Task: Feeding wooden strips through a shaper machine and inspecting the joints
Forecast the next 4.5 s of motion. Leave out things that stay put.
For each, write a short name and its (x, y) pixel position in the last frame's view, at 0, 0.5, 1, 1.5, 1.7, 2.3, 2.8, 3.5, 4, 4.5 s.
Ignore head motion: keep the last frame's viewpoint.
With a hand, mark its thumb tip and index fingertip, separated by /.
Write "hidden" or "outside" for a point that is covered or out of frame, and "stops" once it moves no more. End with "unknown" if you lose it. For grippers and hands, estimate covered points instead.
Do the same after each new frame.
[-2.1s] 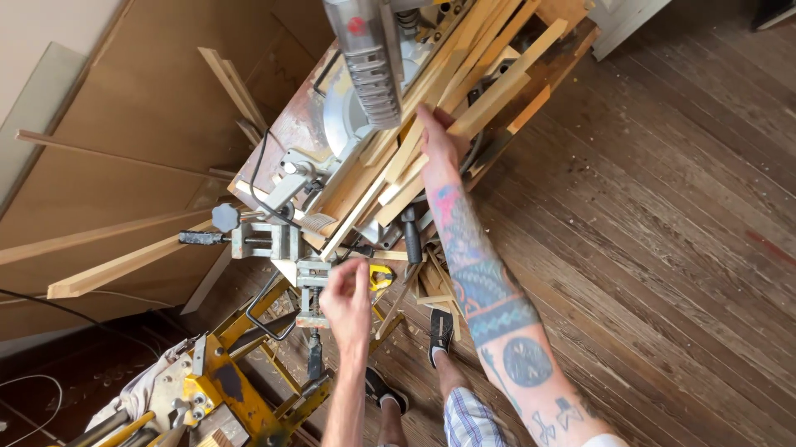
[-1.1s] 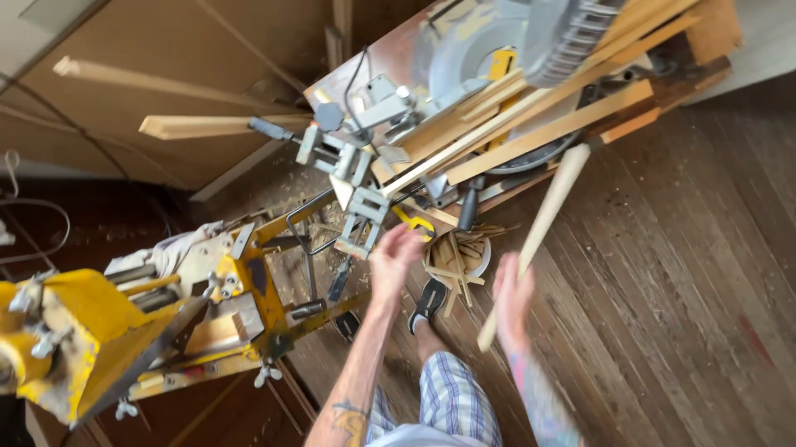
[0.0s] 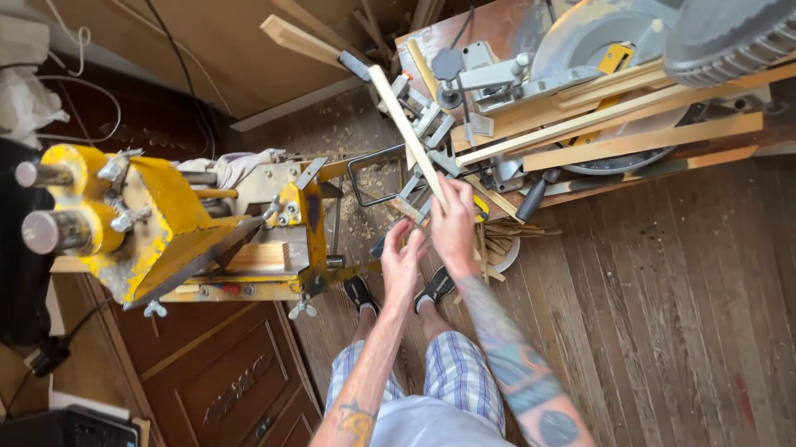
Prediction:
longer pale wooden strip: (607, 115) (607, 115) (636, 107) (584, 185) (504, 285) (353, 362) (331, 371) (339, 368) (345, 369) (325, 387)
small wooden block: (188, 289) (188, 289) (188, 289) (188, 289) (188, 289) (190, 289) (174, 313) (230, 331) (218, 341) (192, 354)
left hand: (420, 230)/(405, 220) (436, 210)/(426, 192) (493, 162)/(503, 145) (431, 222)/(430, 220) (332, 303)/(338, 292) (183, 305)/(186, 297) (161, 321)/(163, 317) (215, 338)/(220, 330) (201, 349)/(210, 339) (184, 367)/(184, 361)
right hand: (433, 200)/(436, 177) (532, 173)/(530, 145) (641, 107)/(640, 98) (611, 196)/(604, 180) (538, 286)/(510, 257) (369, 375)/(343, 341) (347, 387)/(324, 355) (404, 368)/(378, 332) (430, 363)/(404, 331) (432, 374)/(405, 343)

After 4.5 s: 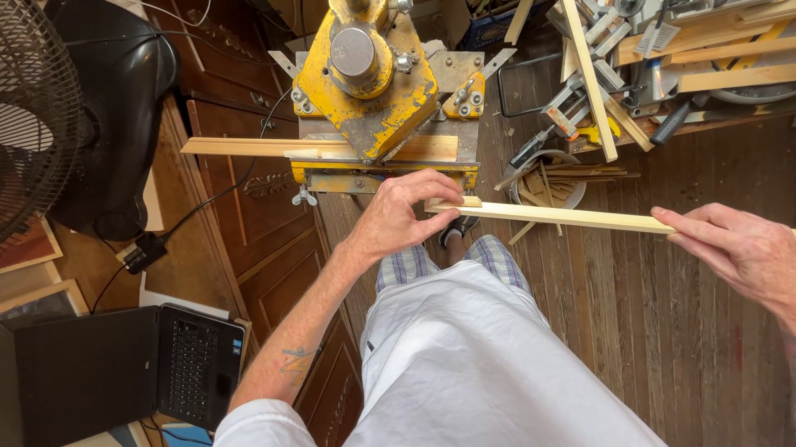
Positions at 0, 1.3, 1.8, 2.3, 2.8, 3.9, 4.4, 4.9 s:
longer pale wooden strip: (637, 223) (610, 166) (574, 116) (574, 111) (580, 90) (567, 92) (559, 94) (567, 107)
left hand: (460, 212)/(462, 205) (476, 162)/(473, 149) (479, 146)/(464, 124) (480, 158)/(459, 133) (478, 171)/(458, 132) (476, 168)/(455, 127) (478, 162)/(453, 120) (476, 177)/(460, 140)
right hand: (677, 238)/(658, 208) (517, 178)/(485, 149) (477, 126)/(457, 115) (481, 132)/(461, 130) (475, 132)/(456, 121) (471, 129)/(454, 125) (470, 131)/(458, 130) (465, 137)/(456, 130)

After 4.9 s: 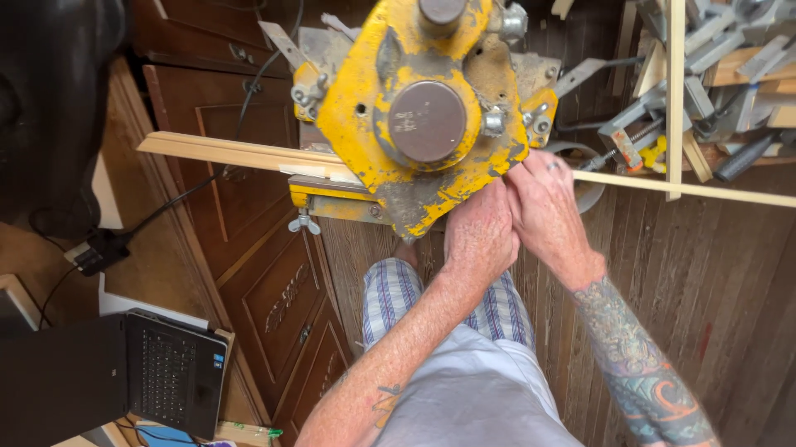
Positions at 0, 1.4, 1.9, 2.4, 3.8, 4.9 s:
longer pale wooden strip: (659, 186) (624, 199) (617, 201) (616, 202) (621, 204) (632, 202)
left hand: (509, 222)/(497, 176) (514, 217)/(498, 163) (518, 216)/(501, 176) (514, 218)/(504, 164) (519, 219)/(500, 181) (523, 209)/(507, 172)
right hand: (509, 184)/(498, 172) (475, 215)/(481, 163) (478, 206)/(478, 162) (479, 209)/(474, 182) (477, 206)/(477, 163) (476, 209)/(478, 167)

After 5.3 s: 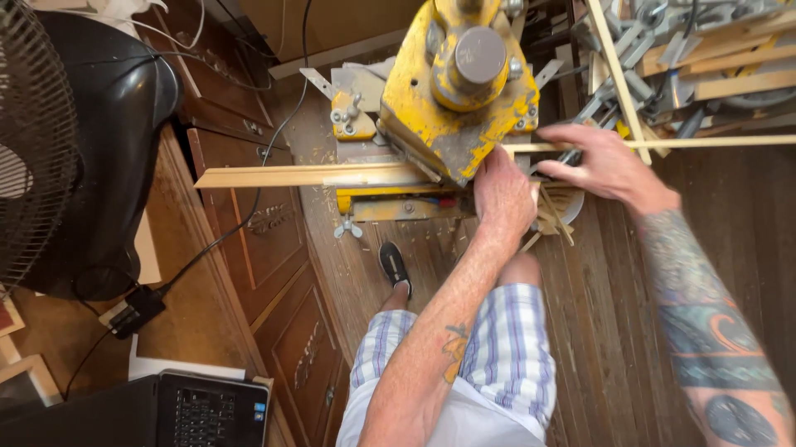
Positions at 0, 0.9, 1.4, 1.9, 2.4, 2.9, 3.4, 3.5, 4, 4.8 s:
longer pale wooden strip: (647, 144) (753, 168) (792, 229) (713, 262) (641, 275) (647, 296) (662, 304) (677, 317) (738, 341) outside
small wooden block: hidden (602, 158) (542, 195) (489, 227) (442, 256) (391, 221) (385, 211) stops
left hand: (534, 185)/(503, 160) (645, 171)/(641, 154) (654, 229)/(658, 238) (530, 280)/(531, 270) (435, 260)/(441, 256) (398, 224)/(400, 216) (452, 282)/(461, 246) (488, 297)/(489, 259) (565, 277)/(554, 226) (647, 75)/(645, 93)
right hand: (540, 170)/(540, 142) (680, 189)/(695, 180) (704, 239)/(722, 227) (623, 280)/(637, 256) (584, 292)/(595, 272) (597, 305)/(610, 287) (611, 307)/(622, 293) (618, 305)/(629, 295) (658, 318)/(667, 308) (753, 265)/(760, 261)

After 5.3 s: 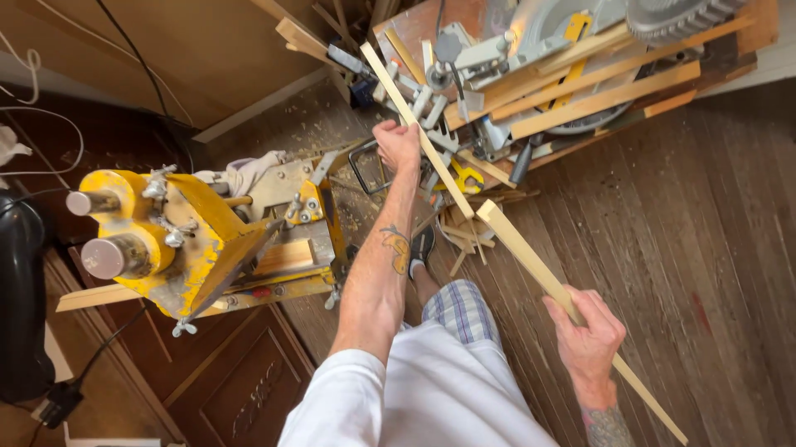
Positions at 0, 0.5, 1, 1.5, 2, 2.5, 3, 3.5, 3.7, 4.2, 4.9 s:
shorter pale wooden strip: (417, 130) (389, 109) (360, 342) (385, 325) (375, 307) (410, 259) (407, 278) (344, 265) (341, 273) (322, 287) (312, 290)
longer pale wooden strip: (576, 313) (610, 304) (613, 314) (456, 361) (422, 349) (445, 309) (437, 316) (378, 295) (374, 308) (360, 322) (349, 325)
left hand: (416, 128)/(393, 124) (397, 135)/(399, 114) (432, 428)/(460, 415) (419, 404)/(432, 406) (410, 392)/(417, 387) (398, 378)/(394, 382) (388, 299)/(377, 225) (315, 273)/(308, 232) (320, 286)/(307, 250) (299, 297)/(291, 266) (287, 300)/(279, 271)
right hand: (548, 298)/(560, 293) (587, 288)/(595, 285) (616, 326)/(557, 285) (430, 346)/(421, 333) (414, 344)/(400, 331) (436, 320)/(428, 300) (432, 319)/(421, 299) (384, 289)/(372, 275) (380, 300)/(379, 276) (360, 316)/(362, 306) (350, 322)/(351, 309)

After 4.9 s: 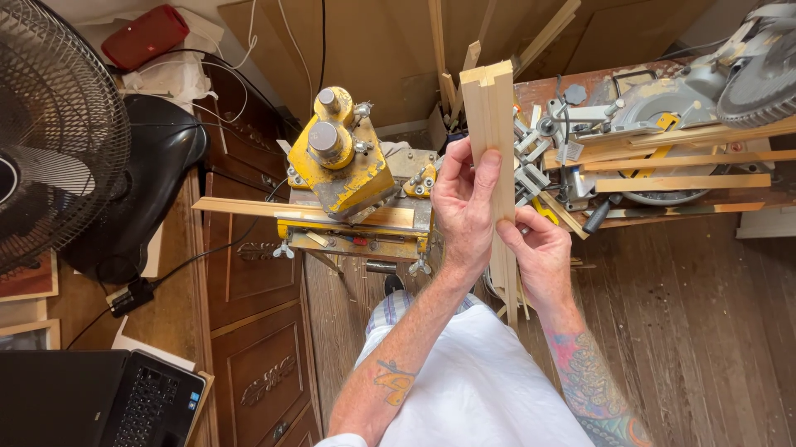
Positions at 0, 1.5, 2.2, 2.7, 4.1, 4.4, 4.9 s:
shorter pale wooden strip: (485, 180) (473, 180) (472, 187) (474, 197) (473, 202) (474, 203) (485, 201)
longer pale wooden strip: (507, 209) (497, 207) (499, 211) (499, 217) (498, 223) (499, 226) (504, 227)
left hand: (497, 155)/(493, 140) (484, 157)/(481, 143) (481, 155)/(483, 140) (479, 156)/(482, 151) (480, 164)/(491, 168) (480, 165)/(493, 167) (495, 176)/(487, 167)
right hand: (495, 220)/(495, 215) (491, 222)/(489, 215) (494, 234)/(489, 225) (495, 244)/(489, 237) (492, 249)/(486, 241) (494, 248)/(487, 241) (509, 177)/(491, 114)

